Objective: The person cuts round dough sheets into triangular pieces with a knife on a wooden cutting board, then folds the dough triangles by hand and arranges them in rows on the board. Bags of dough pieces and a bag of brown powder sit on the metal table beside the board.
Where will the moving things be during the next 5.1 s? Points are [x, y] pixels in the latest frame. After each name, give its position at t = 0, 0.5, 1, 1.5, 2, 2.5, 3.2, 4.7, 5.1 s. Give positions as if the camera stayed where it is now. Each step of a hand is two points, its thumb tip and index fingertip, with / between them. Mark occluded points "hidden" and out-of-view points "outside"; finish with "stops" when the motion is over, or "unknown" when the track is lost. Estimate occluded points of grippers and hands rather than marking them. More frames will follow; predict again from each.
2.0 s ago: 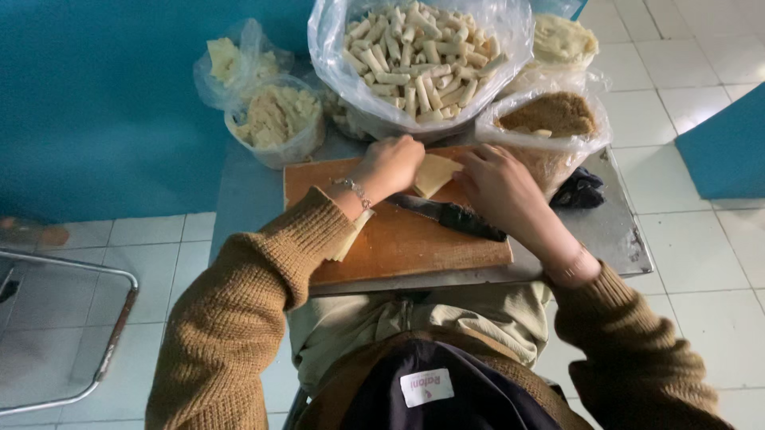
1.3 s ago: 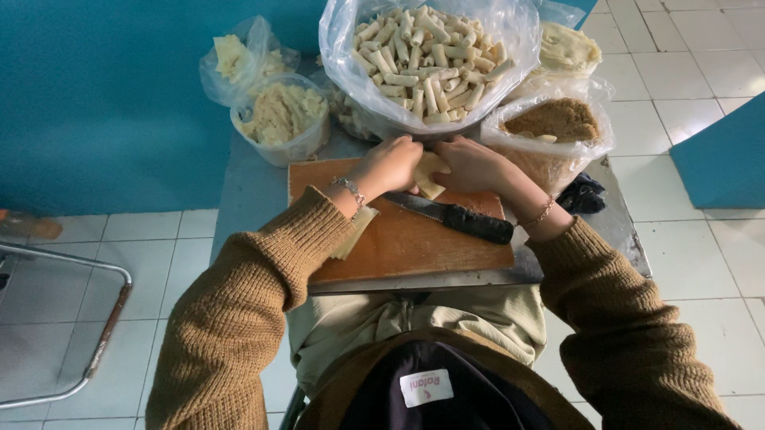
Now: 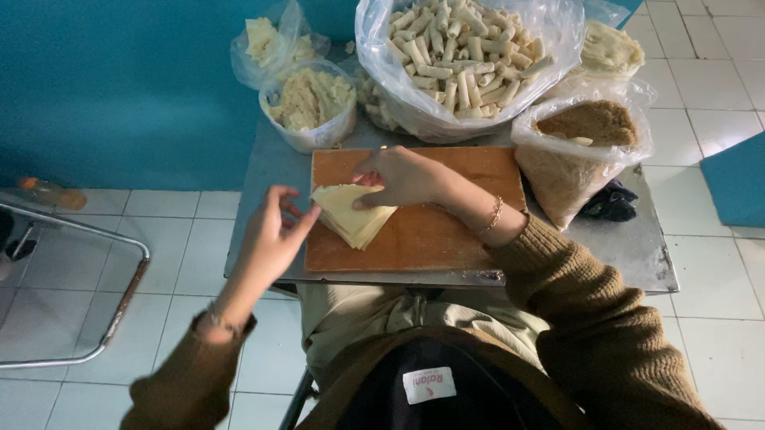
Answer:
stack of dough triangles: [354, 213] [360, 216] [346, 203] [322, 166] [327, 166] [361, 123] [345, 133] [278, 212] [278, 212]
thick stack of round dough sheets: [611, 50] [611, 50] [611, 50] [611, 50] [611, 50] [611, 50] [611, 50] hidden [594, 53]
left hand: [319, 213]/[303, 199] [344, 224]/[314, 200] [329, 216]/[327, 194] [292, 219]/[280, 197] [334, 198]/[324, 185] [343, 182]/[329, 176] [270, 139]/[297, 128] [285, 181]/[281, 131] [300, 189]/[303, 141]
right hand: [357, 208]/[357, 178] [355, 220]/[349, 198] [331, 203]/[332, 193] [319, 142]/[309, 152] [337, 134]/[321, 144] [383, 88]/[361, 94] [356, 116]/[345, 112] [543, 89]/[575, 50] [569, 90]/[565, 35]

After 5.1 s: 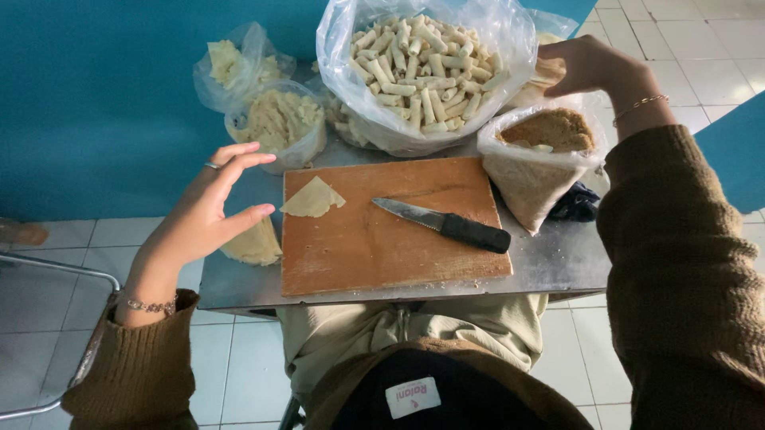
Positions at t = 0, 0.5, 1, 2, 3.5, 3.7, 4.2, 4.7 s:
thick stack of round dough sheets: [550, 62] [559, 46] [601, 24] [406, 227] [395, 229] [393, 232] [396, 237] [393, 224]
thin stack of round dough sheets: hidden hidden hidden hidden [392, 209] [390, 213] [389, 199] [405, 122]
left hand: [274, 210]/[273, 161] [293, 225]/[299, 172] [315, 232]/[327, 180] [339, 205]/[382, 194] [391, 247]/[328, 192] [396, 253]/[331, 196] [386, 257]/[333, 193] [386, 264]/[341, 193]
right hand: [531, 96]/[523, 45] [559, 34]/[566, 40] outside [433, 265]/[401, 210] [418, 234]/[411, 227] [413, 243]/[407, 237] [411, 179]/[414, 183] [435, 75]/[428, 86]

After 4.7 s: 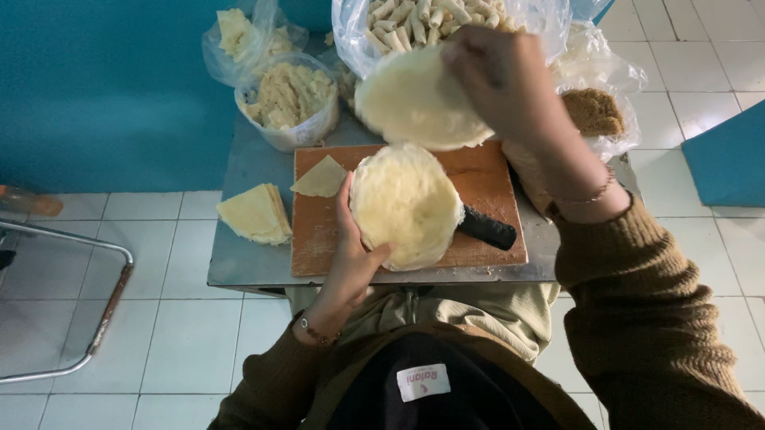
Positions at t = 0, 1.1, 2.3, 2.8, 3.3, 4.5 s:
black-handled knife: [478, 226] [478, 226] [564, 217] [485, 209] [406, 209] [397, 210]
thick stack of round dough sheets: [405, 207] [376, 235] [392, 213] [403, 221] stops
thin stack of round dough sheets: [422, 100] [448, 170] [477, 192] stops
left hand: [396, 247]/[353, 173] [338, 227]/[336, 205] [401, 198]/[414, 191] [365, 213]/[366, 201] [344, 198]/[342, 176] [365, 222]/[402, 192]
right hand: [455, 51]/[447, 63] [453, 217]/[443, 198] [602, 220]/[559, 225] [504, 245]/[490, 207] [429, 251]/[419, 200] [416, 246]/[410, 209]

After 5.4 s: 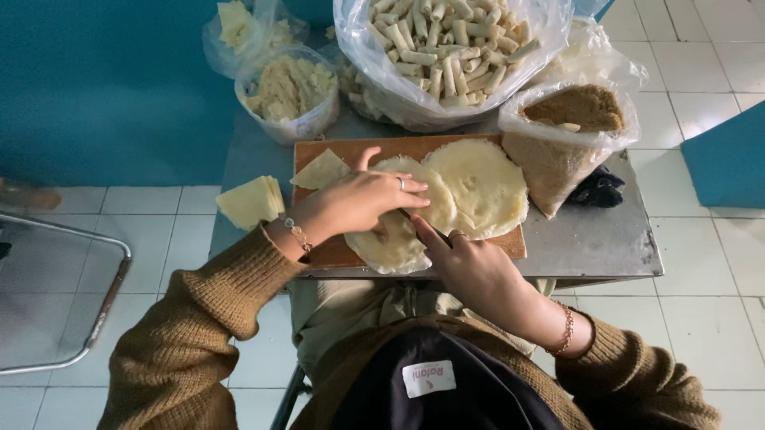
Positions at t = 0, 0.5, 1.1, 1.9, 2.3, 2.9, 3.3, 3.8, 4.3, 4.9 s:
black-handled knife: [421, 223] [425, 236] [431, 244] [459, 267] [477, 284] [475, 203] [490, 130] [471, 159] [475, 148] [541, 131]
thick stack of round dough sheets: [400, 215] [400, 215] [400, 215] [400, 215] [401, 213] [416, 201] [408, 193] [420, 196] stops
left hand: [381, 240]/[428, 205] [377, 243]/[427, 206] [386, 244]/[437, 209] [394, 264]/[451, 214] [401, 277]/[408, 227] [300, 164]/[304, 161] [373, 202]/[368, 170] [400, 166]/[397, 145] [394, 164]/[384, 154] [399, 187]/[384, 163]
right hand: [438, 260]/[422, 216] [449, 277]/[440, 239] [459, 290]/[450, 247] [484, 317]/[475, 269] [516, 333]/[499, 278] [487, 258]/[473, 218] [427, 230]/[427, 195] [430, 222]/[457, 206] [441, 226]/[457, 223] [468, 223]/[484, 205]

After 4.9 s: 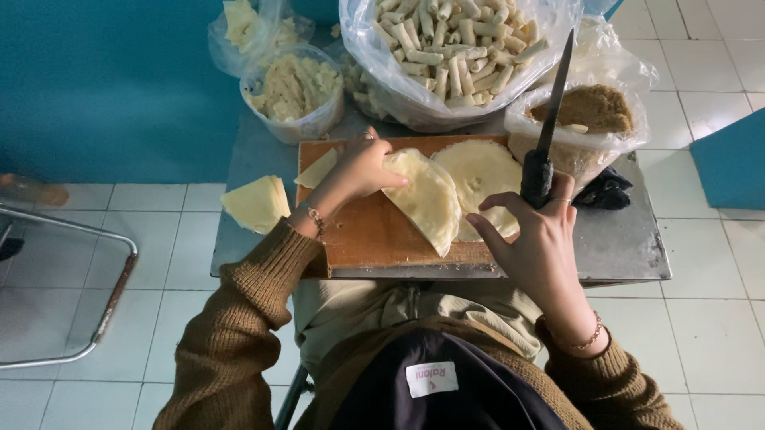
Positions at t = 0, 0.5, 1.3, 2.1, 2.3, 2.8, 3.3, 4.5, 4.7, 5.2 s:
black-handled knife: [547, 131] [570, 125] [609, 131] [400, 214] [396, 219] [394, 218] [392, 219] [395, 227] [394, 225] [420, 254]
thick stack of round dough sheets: [424, 197] [425, 197] [372, 214] [373, 206] [373, 206] [373, 206] [373, 206] [373, 206] [380, 203] [387, 214]
left hand: [403, 186]/[389, 162] [406, 186]/[402, 160] [383, 194]/[409, 193] [391, 164]/[414, 154] [358, 202]/[397, 188] [353, 214]/[403, 199] [346, 209]/[398, 195] [359, 204]/[379, 153] [360, 211]/[344, 194] [366, 226]/[348, 196]
right hand: [472, 223]/[488, 206] [482, 214]/[496, 192] [503, 224]/[513, 204] [422, 261]/[415, 208] [419, 264]/[410, 211] [425, 261]/[411, 215] [423, 266]/[399, 218] [420, 275]/[409, 230] [425, 277]/[414, 230] [456, 306]/[435, 251]

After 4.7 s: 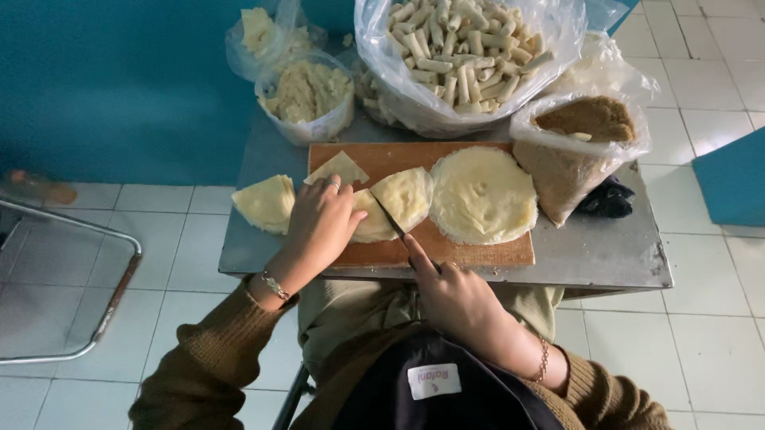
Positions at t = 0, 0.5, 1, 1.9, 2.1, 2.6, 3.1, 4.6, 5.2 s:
black-handled knife: [398, 229] [423, 259] [438, 276] [422, 258] [402, 248] [410, 256] [505, 227] [432, 157] [432, 157]
thick stack of round dough sheets: [385, 208] [391, 219] [390, 220] [405, 212] [405, 212] [405, 212] [420, 214] [423, 218] [421, 226]
left hand: [365, 215]/[349, 198] [370, 231]/[353, 201] [369, 227]/[353, 203] [345, 239]/[341, 220] [346, 239]/[341, 217] [334, 256]/[329, 231] [416, 208]/[401, 192] [397, 218]/[386, 209] [393, 220]/[381, 214]
right hand: [428, 282]/[418, 235] [458, 312]/[439, 256] [469, 338]/[459, 282] [452, 308]/[441, 251] [430, 295]/[421, 244] [447, 312]/[429, 257] [531, 271]/[525, 225] [431, 214]/[423, 199] [426, 226]/[414, 214]

